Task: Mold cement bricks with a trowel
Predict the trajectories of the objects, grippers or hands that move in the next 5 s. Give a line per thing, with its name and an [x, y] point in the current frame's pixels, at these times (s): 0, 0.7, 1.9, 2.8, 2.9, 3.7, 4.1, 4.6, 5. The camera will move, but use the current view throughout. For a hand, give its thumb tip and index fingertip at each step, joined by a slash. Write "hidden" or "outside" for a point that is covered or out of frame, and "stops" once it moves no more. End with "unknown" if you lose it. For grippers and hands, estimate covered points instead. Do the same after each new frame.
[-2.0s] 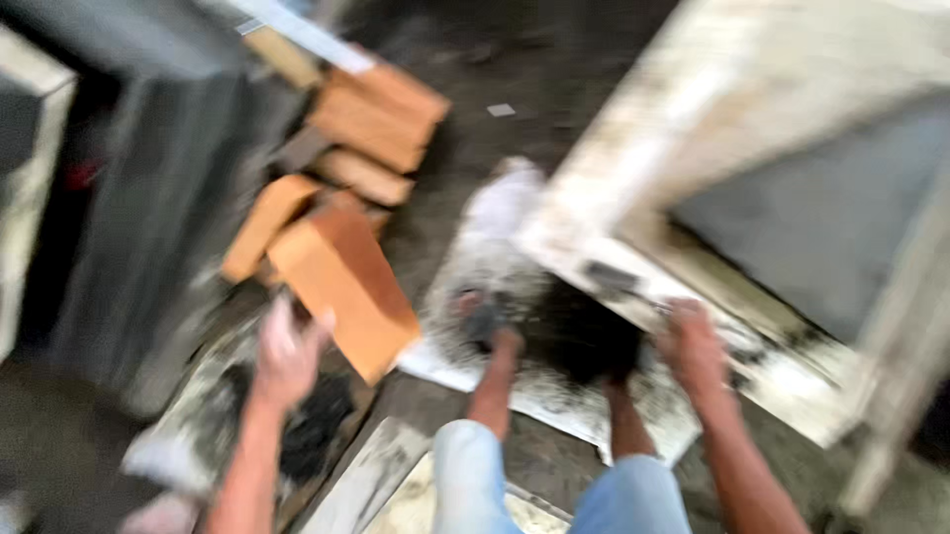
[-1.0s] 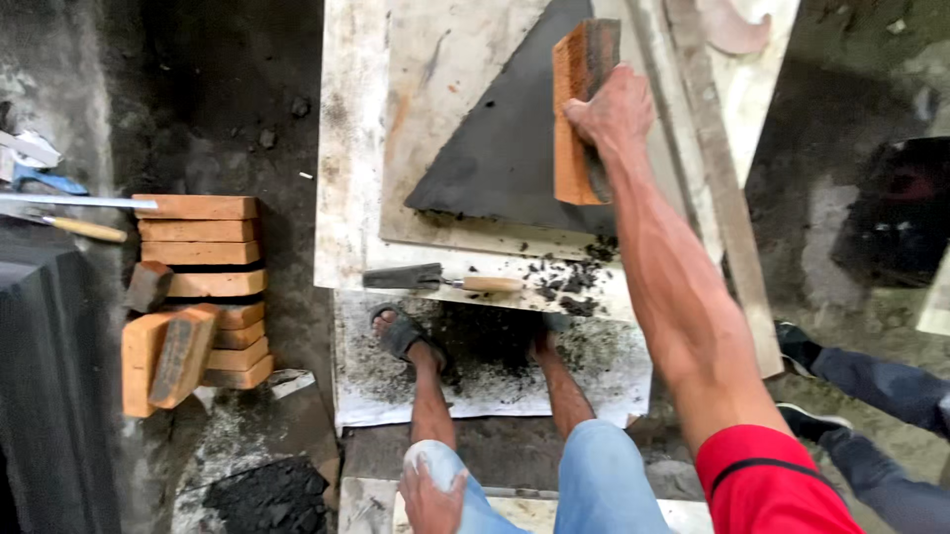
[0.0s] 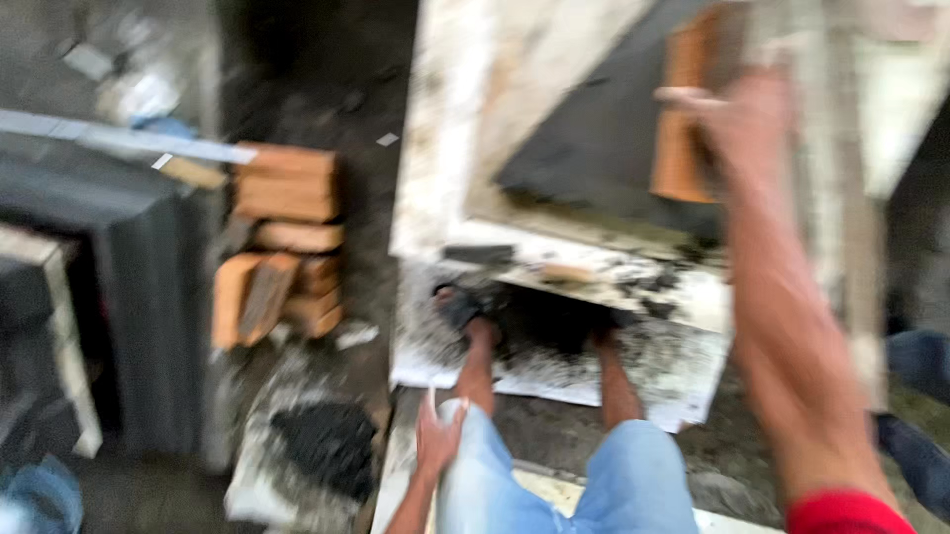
orange brick with cement-stained edge: [695, 104] hidden [720, 100] stops
orange brick with cement-stained edge: [230, 300] [244, 285] [567, 252] [667, 103] [669, 101] [654, 103] stops
narrow steel trowel with wooden handle: [508, 260] [508, 260] [508, 260] [508, 260] [508, 260] [574, 285] [765, 272] [756, 232] [752, 226]
left hand: [462, 402]/[427, 385] [243, 310]/[219, 295] [534, 274]/[521, 211] [430, 386]/[419, 356] [434, 387]/[424, 355] [439, 269]/[401, 261] [587, 251]/[487, 247] [561, 253]/[472, 249] [593, 247]/[490, 243]
right hand: [666, 95]/[753, 75] [534, 288]/[538, 261] [561, 279]/[598, 252] [649, 116]/[716, 99] [648, 112]/[727, 91] [584, 304]/[581, 304] [744, 282]/[723, 305] [744, 245]/[722, 263] [735, 237]/[725, 255]

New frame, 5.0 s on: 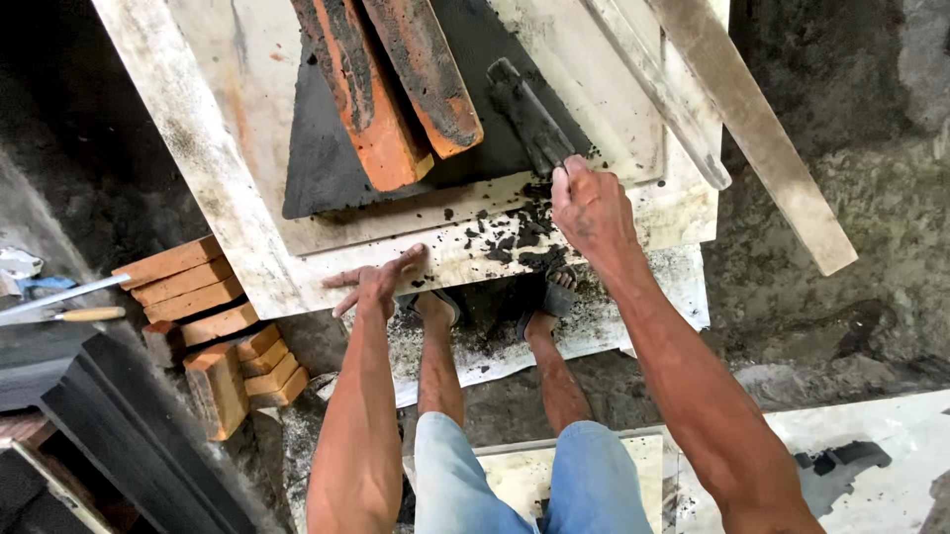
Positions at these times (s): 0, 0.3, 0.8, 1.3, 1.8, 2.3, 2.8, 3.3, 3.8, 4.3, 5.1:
narrow steel trowel with wooden handle: [555, 154] [531, 119] [500, 56] outside [499, 60] [526, 163] [580, 270] [556, 182] [538, 213] [535, 155] [569, 130]
left hand: [430, 244]/[337, 283] [422, 251]/[340, 270] [415, 251]/[332, 290] [402, 259]/[340, 314] [408, 261]/[337, 295] [427, 261]/[377, 285] [423, 245]/[348, 281] [407, 272]/[351, 294] [419, 262]/[352, 288] [422, 246]/[334, 285] [422, 243]/[328, 282]
right hand: [553, 171]/[560, 193] [538, 142]/[534, 165] [488, 77]/[501, 104] outside/[457, 26] [490, 88]/[508, 112] [526, 190]/[532, 206] [578, 307]/[591, 308] [568, 198]/[570, 227] [543, 235]/[561, 248] [549, 167]/[571, 175] [575, 154]/[592, 171]

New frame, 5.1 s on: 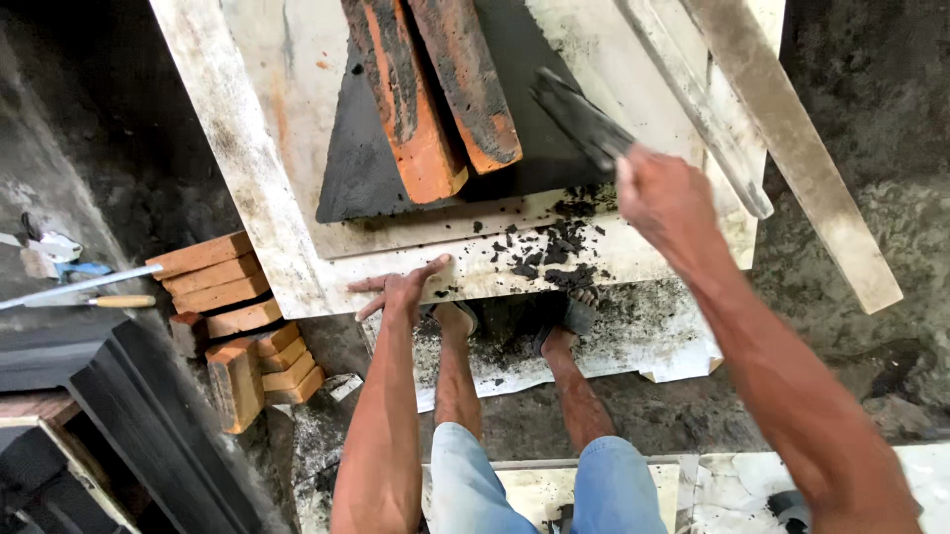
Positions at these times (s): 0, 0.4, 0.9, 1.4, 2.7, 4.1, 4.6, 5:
orange brick with cement-stained edge: [405, 95] [405, 95] [405, 95] [405, 95] [405, 95] [278, 146] [332, 71] [346, 71]
narrow steel trowel with wooden handle: [613, 148] [549, 66] [545, 332] [376, 327] [379, 337] [597, 238] stops
left hand: [453, 254]/[355, 287] [448, 256]/[352, 291] [425, 245]/[358, 300] [339, 368]/[336, 339] [324, 413]/[302, 389] [275, 208]/[274, 180] [354, 152]/[316, 114] [369, 151]/[314, 93]
right hand: [616, 173]/[632, 191] [558, 85]/[573, 114] [563, 339]/[572, 376] [388, 348]/[402, 354] [396, 352]/[403, 357] [568, 250]/[578, 265] stops

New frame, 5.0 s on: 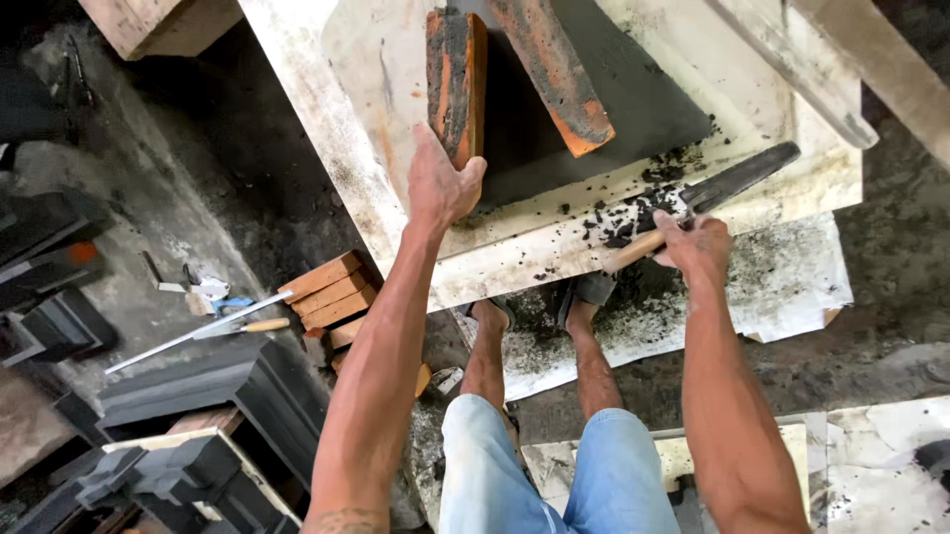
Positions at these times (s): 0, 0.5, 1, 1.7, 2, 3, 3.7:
orange brick with cement-stained edge: [552, 65] [538, 41] [574, 351] [534, 402] [511, 393] [520, 385] [529, 386]
orange brick with cement-stained edge: [454, 98] [463, 117] stops
narrow steel trowel with wooden handle: [689, 203] [689, 207] [689, 207] [664, 194] [678, 170] [632, 162] [593, 168]
left hand: [479, 160]/[426, 122] [498, 173]/[395, 130] [571, 375]/[574, 346] [539, 420]/[527, 394] [517, 410]/[505, 390] [526, 405]/[512, 382] [536, 406]/[522, 380]
right hand: [665, 217]/[676, 235] [520, 96]/[572, 27] [628, 321]/[623, 306] [684, 195]/[691, 217] [689, 186]/[677, 201] [640, 178]/[635, 192] [597, 186]/[602, 198]

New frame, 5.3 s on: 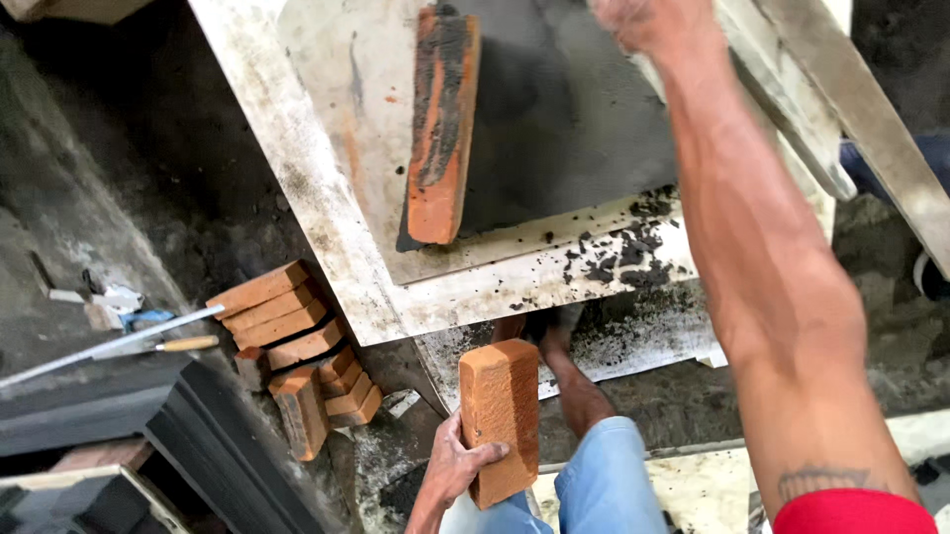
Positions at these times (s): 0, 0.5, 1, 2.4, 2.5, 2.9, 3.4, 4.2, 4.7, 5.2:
orange brick with cement-stained edge: [499, 420] [522, 406] [585, 407] [593, 417] [593, 418] [596, 425] [590, 430] [601, 426] [607, 435] [574, 431]
narrow steel trowel with wooden handle: hidden [578, 3] [587, 48] [603, 132] [602, 144] [609, 210] [660, 95] [642, 113] [650, 266] [582, 58]
left hand: [505, 446]/[494, 413] [536, 421]/[512, 392] [602, 431]/[562, 400] [612, 442]/[581, 408] [611, 441]/[580, 408] [615, 450]/[583, 415] [606, 457]/[577, 426] [618, 451]/[588, 417] [624, 460]/[594, 423] [590, 452]/[558, 419]

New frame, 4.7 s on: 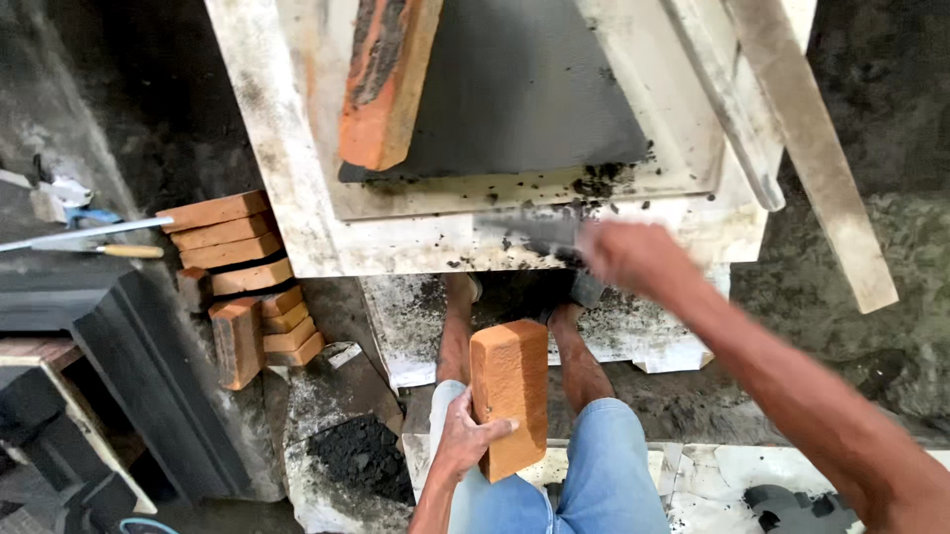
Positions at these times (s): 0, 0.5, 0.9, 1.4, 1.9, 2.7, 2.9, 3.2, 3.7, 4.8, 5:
orange brick with cement-stained edge: [509, 398] [480, 390] [471, 385] [481, 393] [513, 352] [602, 160] [585, 35] [545, 10] [548, 20] [535, 17] [535, 17]
orange brick with cement-stained edge: [389, 65] [389, 65] [389, 65] [389, 65] [389, 65] [389, 65] [389, 65] [389, 65] [389, 65] [302, 69] [234, 258]
narrow steel trowel with wooden handle: [570, 237] [542, 23] [519, 135] [606, 252] [604, 212] [604, 212] [604, 212] [604, 212] [604, 212] [605, 249] [518, 246]
left hand: [517, 420]/[501, 386] [486, 408]/[470, 379] [478, 407]/[462, 375] [487, 414]/[471, 379] [521, 387]/[504, 341] [481, 354]/[475, 289] [420, 378]/[428, 339] [389, 390]/[403, 364] [419, 389]/[432, 358] [345, 99]/[293, 57] [274, 268]/[226, 242]
right hand: [580, 222]/[602, 254] [565, 14]/[570, 34] [536, 137]/[554, 167] [609, 266]/[607, 263] [583, 277]/[600, 248] [577, 162]/[628, 137] [571, 48]/[624, 9] [533, 14]/outside [528, 33]/outside [616, 270]/[621, 261] [521, 249]/[532, 260]

